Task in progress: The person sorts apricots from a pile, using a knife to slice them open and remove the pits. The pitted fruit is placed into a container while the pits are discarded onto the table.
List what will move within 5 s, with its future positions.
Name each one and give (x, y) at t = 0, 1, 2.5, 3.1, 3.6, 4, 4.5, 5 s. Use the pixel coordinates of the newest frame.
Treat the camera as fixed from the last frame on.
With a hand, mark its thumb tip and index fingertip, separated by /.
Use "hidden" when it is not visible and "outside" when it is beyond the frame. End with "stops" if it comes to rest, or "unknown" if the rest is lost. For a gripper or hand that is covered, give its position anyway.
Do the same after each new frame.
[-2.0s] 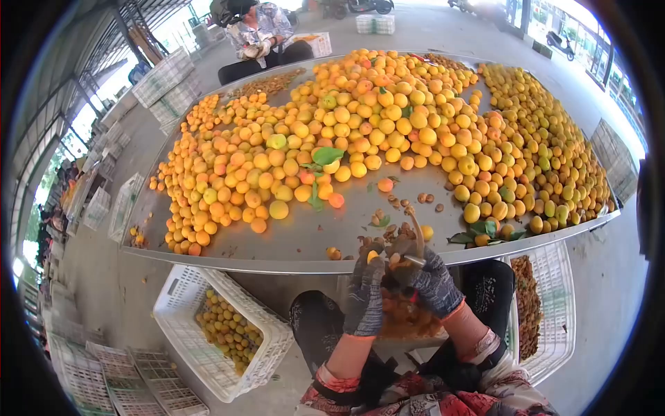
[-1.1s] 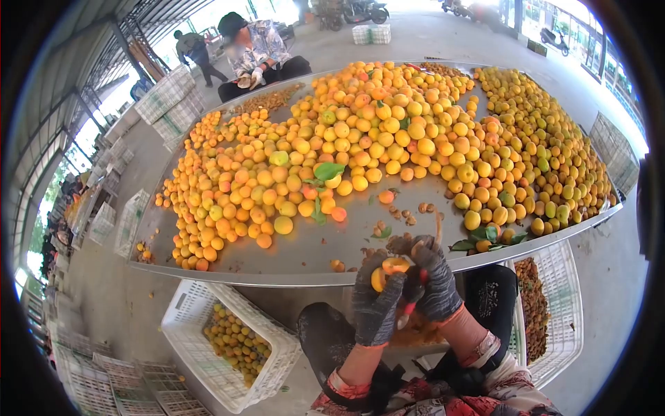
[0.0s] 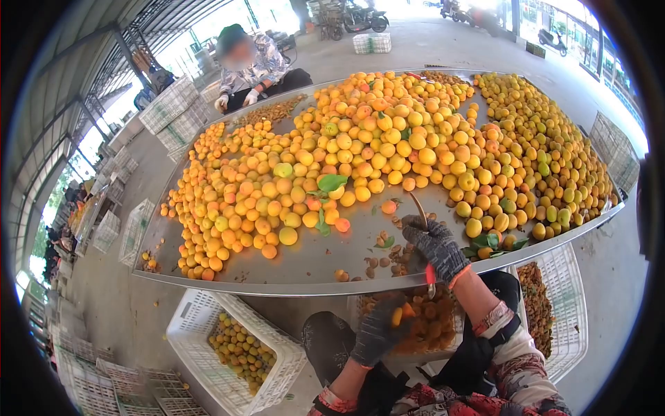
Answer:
curved knife with red handle: (426, 237) hidden (426, 263) (377, 289) (379, 288) (380, 272) (387, 265) (397, 259)
yellow-orange apricot: (362, 193) (358, 196) (349, 282) (355, 285) (358, 291) (362, 285) (371, 282) (376, 278)
left hand: (410, 320)/(402, 298) (392, 315)/(395, 298) (339, 286)/(358, 276) (344, 291)/(361, 276) (363, 297)/(360, 278) (376, 290)/(368, 272) (376, 281)/(375, 266) (382, 275)/(376, 261)
right hand: (408, 232)/(405, 221) (366, 205)/(368, 184) (438, 286)/(433, 272) (390, 318)/(383, 302) (396, 325)/(380, 309) (395, 306)/(389, 289) (403, 300)/(394, 283) (405, 291)/(401, 278)

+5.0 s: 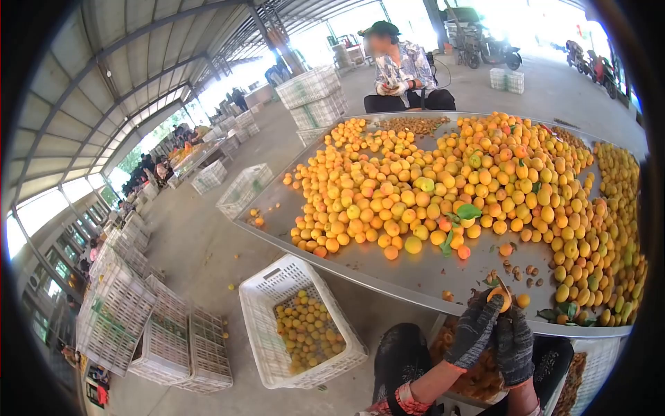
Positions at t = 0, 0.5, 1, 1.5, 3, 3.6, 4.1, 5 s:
curved knife with red handle: (507, 294) (505, 297) (494, 305) (505, 306) (514, 319) (552, 294) (545, 296) (494, 276)
yellow-orange apricot: (499, 300) (499, 303) (483, 303) (489, 320) (497, 317) (480, 325) (488, 331) (480, 275)
left hand: (496, 302)/(493, 289) (499, 305)/(496, 293) (491, 311)/(490, 298) (481, 306)/(487, 310) (494, 330)/(491, 307) (474, 319)/(481, 311) (485, 333)/(484, 314) (473, 273)/(479, 271)
right hand: (502, 324)/(503, 312) (505, 323)/(504, 313) (490, 340)/(491, 323) (495, 330)/(502, 297) (503, 325)/(507, 313) (549, 285)/(547, 275) (533, 292)/(535, 279) (485, 286)/(486, 281)

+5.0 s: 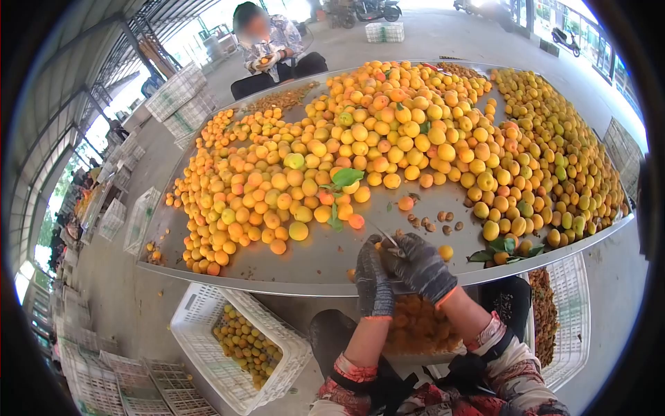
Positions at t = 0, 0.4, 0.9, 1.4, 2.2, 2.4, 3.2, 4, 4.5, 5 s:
curved knife with red handle: (395, 245) (414, 240) (353, 212) (352, 255) (373, 288) (374, 291) (365, 286) (377, 292) (373, 284) (383, 279)
reddish-orange apricot: (355, 222) (355, 222) (353, 220) (335, 266) (351, 288) (351, 287) (350, 285) (361, 292) (365, 282) (357, 282)
left hand: (368, 249)/(377, 242) (365, 258)/(360, 245) (397, 294)/(383, 275) (326, 271)/(336, 261) (342, 295)/(352, 282) (339, 292)/(352, 280) (348, 290)/(353, 278) (370, 296)/(369, 283) (360, 285)/(368, 277) (363, 285)/(362, 277)
right hand: (387, 261)/(387, 253) (392, 251)/(389, 239) (353, 226)/(359, 212) (350, 279)/(337, 256) (389, 317)/(375, 302) (387, 319)/(373, 302) (381, 317)/(368, 297) (392, 318)/(376, 302) (389, 310)/(376, 289) (397, 301)/(388, 286)

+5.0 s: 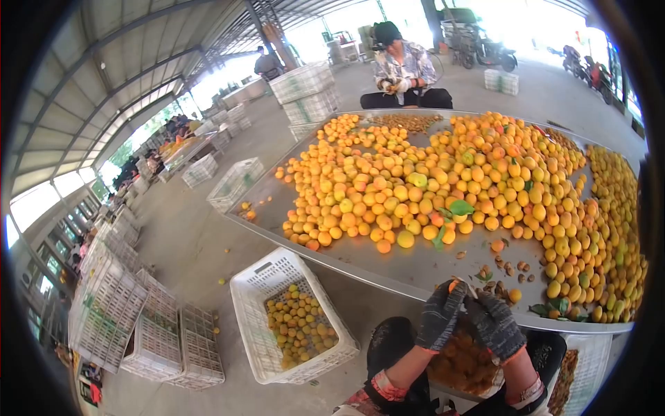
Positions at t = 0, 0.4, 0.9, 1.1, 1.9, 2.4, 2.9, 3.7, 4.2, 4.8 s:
curved knife with red handle: (473, 292) (488, 300) (491, 307) (492, 309) (506, 320) (508, 310) (538, 298) (552, 282) (543, 284) (543, 277)
reddish-orange apricot: (455, 287) (472, 307) (478, 319) (479, 321) (480, 316) (474, 306) (474, 297) (485, 309) (492, 308) (493, 298)
left hand: (460, 290)/(458, 285) (467, 307)/(472, 303) (466, 327)/(475, 308) (467, 330)/(473, 311) (475, 321)/(470, 308) (478, 313)/(475, 300) (477, 304)/(471, 287) (487, 314)/(483, 299) (492, 318)/(493, 299) (484, 312)/(494, 298)
right hand: (477, 314)/(474, 299) (473, 323)/(477, 296) (478, 326)/(480, 303) (472, 339)/(481, 309) (485, 329)/(499, 297) (489, 324)/(500, 299) (540, 280)/(539, 270) (543, 273)/(544, 259) (549, 269)/(549, 259) (545, 261)/(548, 255)

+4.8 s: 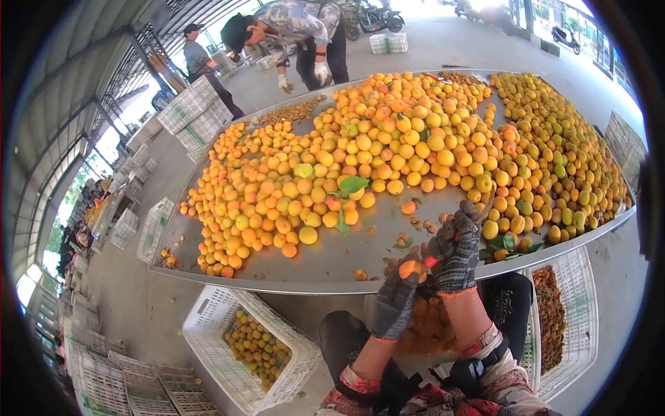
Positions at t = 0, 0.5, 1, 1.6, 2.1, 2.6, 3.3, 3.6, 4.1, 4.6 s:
curved knife with red handle: (464, 231) (453, 238) (438, 247) (428, 244) (428, 250) (429, 253) (431, 268) (434, 242) (397, 238) (360, 234)
reddish-orange apricot: (412, 270) (408, 264) (398, 248) (404, 257) (414, 262) (415, 260) (384, 275) (408, 300) hidden hidden
yellow-orange apricot: (350, 216) (350, 216) (350, 216) (350, 216) (350, 216) (350, 216) (350, 216) (350, 216) (350, 216) (349, 245)
left hand: (410, 287)/(413, 270) (413, 278)/(408, 261) (407, 255)/(405, 246) (403, 270)/(396, 254) (416, 271)/(413, 258) (411, 267)/(408, 257) (391, 267)/(388, 259) (416, 303)/(409, 285) (413, 315)/(414, 302) (334, 276)/(342, 263)
right hand: (460, 214)/(463, 205) (459, 217)/(455, 218) (409, 244)/(406, 228) (413, 263)/(410, 248) (413, 270)/(412, 253) (409, 273)/(411, 258) (420, 263)/(420, 248) (419, 238)/(417, 233) (355, 224)/(351, 204) (352, 254)/(346, 230)

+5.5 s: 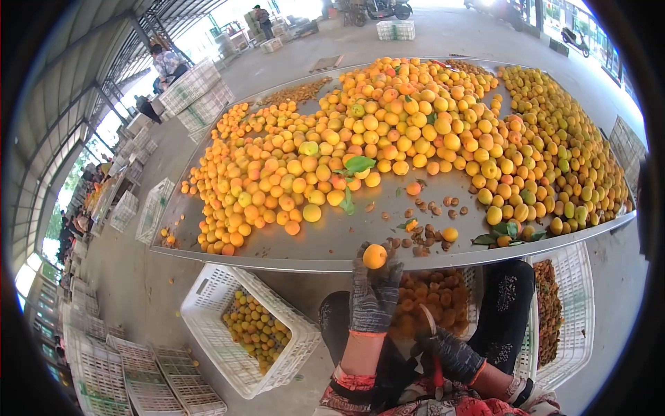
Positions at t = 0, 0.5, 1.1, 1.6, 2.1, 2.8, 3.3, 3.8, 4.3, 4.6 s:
curved knife with red handle: (435, 341) (452, 304) (427, 283) (432, 291) (431, 284) (424, 272) (423, 262) (426, 266) (432, 274) (427, 271)
yellow-orange apricot: (374, 257) (385, 262) (409, 270) (412, 277) (414, 277) (411, 267) (411, 259) (414, 260) (420, 269) (418, 265)
left hand: (361, 261)/(369, 247) (374, 268)/(381, 250) (407, 281)/(407, 260) (410, 290)/(400, 262) (410, 291)/(408, 267) (413, 275)/(409, 258) (413, 265)/(413, 253) (414, 266)/(416, 254) (417, 278)/(415, 260) (413, 270)/(412, 258)
right hand: (426, 341)/(420, 344) (448, 320)/(442, 308) (425, 307)/(426, 282) (423, 318)/(425, 293) (432, 311)/(426, 287) (435, 299)/(426, 287) (431, 301)/(422, 280) (440, 286)/(427, 276) (438, 303)/(426, 288) (431, 304)/(421, 287)

